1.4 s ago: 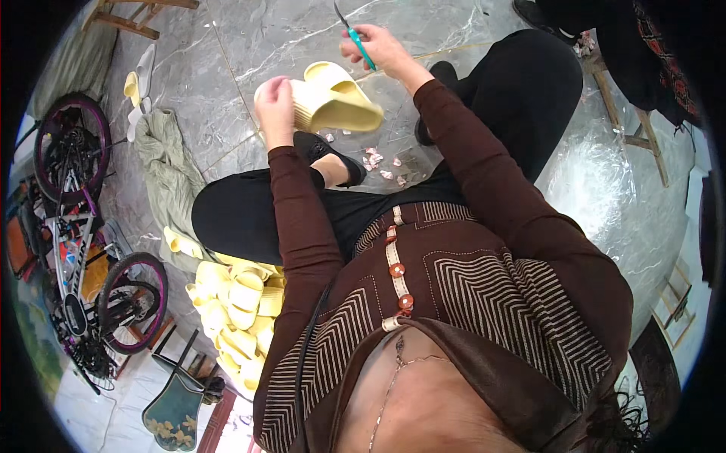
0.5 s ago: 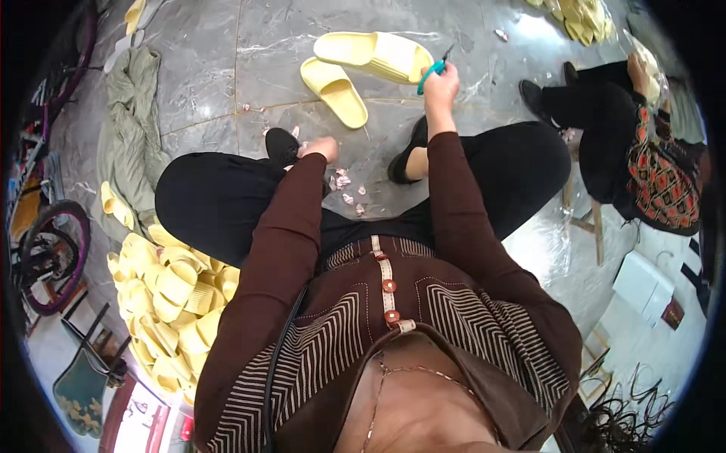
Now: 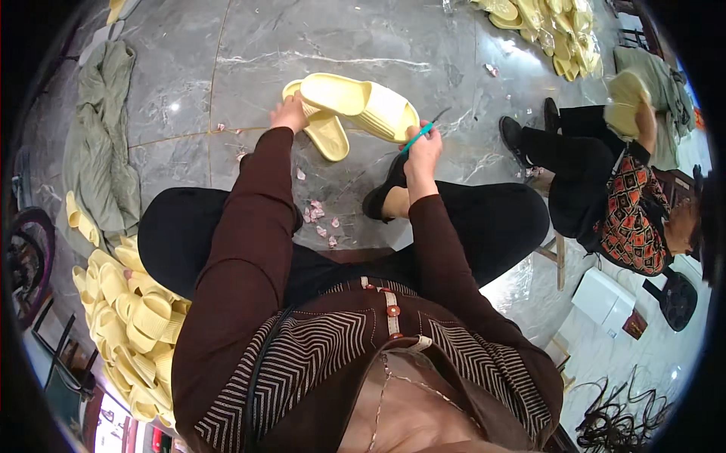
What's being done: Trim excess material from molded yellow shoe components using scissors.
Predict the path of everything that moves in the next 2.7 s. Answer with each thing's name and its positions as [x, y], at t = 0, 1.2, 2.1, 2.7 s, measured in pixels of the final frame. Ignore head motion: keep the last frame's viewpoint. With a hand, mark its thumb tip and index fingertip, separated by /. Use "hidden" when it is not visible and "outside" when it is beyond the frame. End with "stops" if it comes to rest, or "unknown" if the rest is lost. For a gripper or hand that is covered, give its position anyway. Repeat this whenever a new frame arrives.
teal-handled scissors: [425, 129] [525, 117] [443, 80] [500, 104]
yellow slipper: [361, 105] [437, 69] [402, 76] [420, 35]
yellow slipper: [321, 127] [344, 67] [340, 72] [353, 42]
left hand: [308, 119]/[298, 95] [237, 21]/[257, 35] [298, 47]/[293, 15] [294, 19]/outside
right hand: [410, 128]/[419, 122] [501, 112]/[513, 92] [437, 79]/[445, 68] [487, 100]/[487, 102]

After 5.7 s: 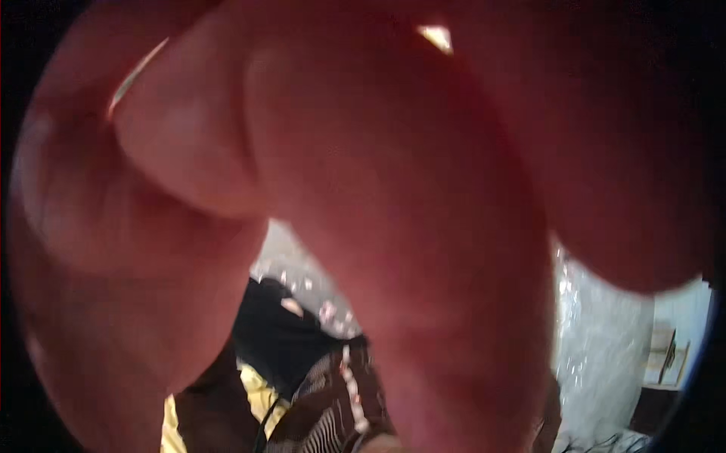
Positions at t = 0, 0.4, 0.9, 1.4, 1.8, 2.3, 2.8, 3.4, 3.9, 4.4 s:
teal-handled scissors: hidden hidden [359, 225] [369, 171] [443, 146] [417, 164] [407, 114] [360, 109] [365, 109] [448, 104]
bagged pair of yellow slippers: hidden hidden [293, 73] [293, 73] [293, 73] [293, 73] [293, 73] [293, 73] [297, 68] [349, 125]
bagged pair of yellow slippers: [310, 98] [310, 98] [310, 98] [310, 98] [310, 98] [310, 98] [310, 98] [310, 98] [317, 92] [400, 120]
left hand: [432, 310]/outside [408, 27]/outside unknown
right hand: [365, 211]/[373, 211] [360, 232]/[367, 228] [363, 228]/[368, 227] [371, 181]/[376, 171] [440, 159]/[444, 155] [424, 177]/[430, 171] [406, 121]/[413, 117] [349, 109]/[363, 105] [360, 110]/[363, 109] [444, 106]/[448, 101]

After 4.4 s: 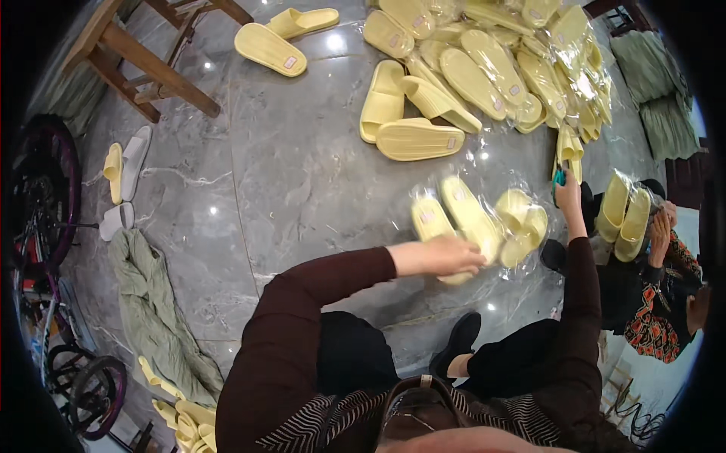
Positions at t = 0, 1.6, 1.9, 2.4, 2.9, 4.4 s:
teal-handled scissors: [559, 177] [420, 138] [481, 241] [418, 77] [553, 166] [326, 92]
bagged pair of yellow slippers: [456, 226] [480, 311] stops
yellow slipper: [420, 139] [427, 106] [475, 218] [485, 191] stops
yellow slipper: [441, 104] [469, 144] [496, 260] [491, 243] [486, 229] [486, 229]
bagged pair of yellow slippers: [398, 25] [398, 25] [398, 25] [371, 43] [486, 154] [526, 180]
yellow slipper: [270, 49] [270, 49] [270, 49] [270, 49] [270, 49] [284, 78]
left hand: [468, 260]/[474, 252] [285, 184]/[266, 154] [291, 182]/[271, 152] [295, 180]/[275, 151] [289, 184]/[268, 156] [289, 181]/[275, 162]
right hand: [556, 180]/[560, 171] [426, 143]/[420, 127] [484, 234]/[473, 222] [417, 70]/[425, 75] [548, 168]/[555, 159] [317, 103]/[327, 85]

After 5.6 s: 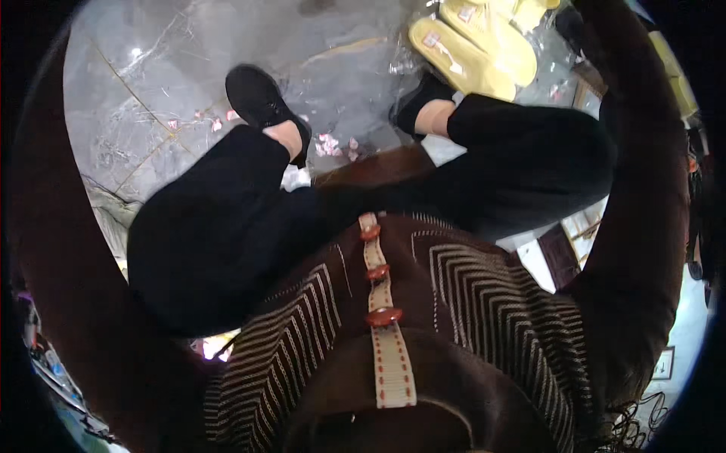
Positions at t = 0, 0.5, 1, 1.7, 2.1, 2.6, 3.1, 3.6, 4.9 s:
teal-handled scissors: hidden outside [528, 40] [430, 107] [432, 107] [508, 101] [567, 269] [513, 114] [434, 94]
yellow slipper: hidden outside [413, 78] [347, 129] [343, 142] [429, 99] [501, 341] [512, 109] [438, 80]
yellow slipper: hidden hidden hidden hidden hidden hidden outside [306, 20] [304, 44]
right hand: outside outside [479, 82]/outside [395, 143]/[413, 78] [399, 141]/[417, 73] [476, 119]/[493, 64] [556, 283]/[574, 249] [489, 113]/[527, 92] [401, 111]/[455, 67]

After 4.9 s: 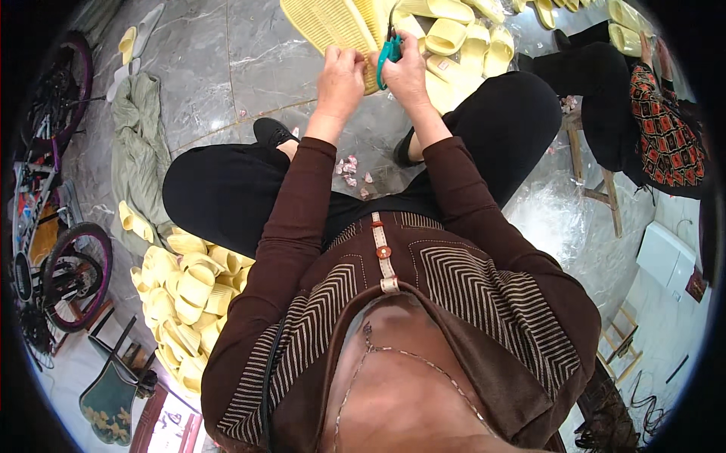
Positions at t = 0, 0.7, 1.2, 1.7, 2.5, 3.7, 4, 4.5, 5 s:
teal-handled scissors: [390, 48] [395, 44] [402, 45] [395, 47] [383, 58] [410, 54] [369, 91] [343, 126] [327, 106]
yellow slipper: [378, 20] [386, 21] [398, 23] outside [369, 6] [356, 29] [369, 87] [377, 42] [377, 42]
yellow slipper: [334, 28] [339, 31] [351, 35] [338, 33] [325, 51] [326, 66] [295, 94] [289, 99] [263, 58]
left hand: [362, 63]/[358, 57] [355, 58]/[351, 55] [301, 50]/[308, 52] [303, 71]/[308, 68] [332, 89]/[328, 89] [324, 70]/[321, 45] [307, 95]/[314, 73] [278, 106]/[295, 96] [252, 72]/[271, 56]
right hand: [372, 54]/[399, 35] [376, 52]/[401, 34] [381, 48]/[405, 37] [377, 52]/[399, 38] [366, 65]/[385, 45] [392, 58]/[405, 43] [361, 96]/[361, 85] [337, 131]/[331, 133] [334, 116]/[309, 110]

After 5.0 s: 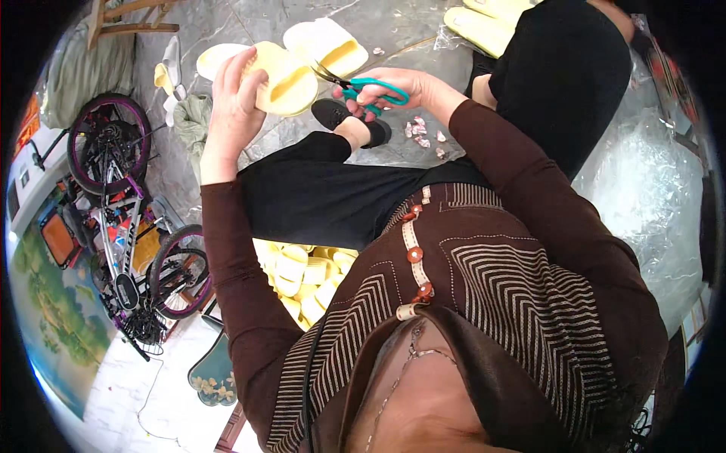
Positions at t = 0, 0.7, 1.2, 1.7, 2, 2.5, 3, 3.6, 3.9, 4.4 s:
teal-handled scissors: [354, 88] [337, 92] [332, 76] [333, 73] [354, 50] outside outside [494, 16] [480, 17] outside
yellow slipper: [326, 48] [326, 48] [326, 48] [326, 48] [326, 48] [326, 48] [326, 48] [378, 25] [314, 2] [138, 41]
yellow slipper: [261, 76] [250, 86] [251, 93] [257, 106] [260, 99] [296, 23] outside outside [416, 12] outside
left hand: [260, 90]/[264, 74] [252, 101]/[220, 85] [238, 115]/[214, 80] [235, 127]/[226, 81] [238, 113]/[227, 76] [301, 40]/[286, 11] outside [394, 30]/[386, 7] [340, 17]/[321, 4] outside
right hand: [361, 99]/[340, 96] [351, 105]/[326, 106] [341, 89]/[314, 88] [339, 86]/[315, 83] [340, 61]/[331, 58] outside outside [472, 23]/[486, 7] [465, 26]/[477, 8] [448, 7]/outside

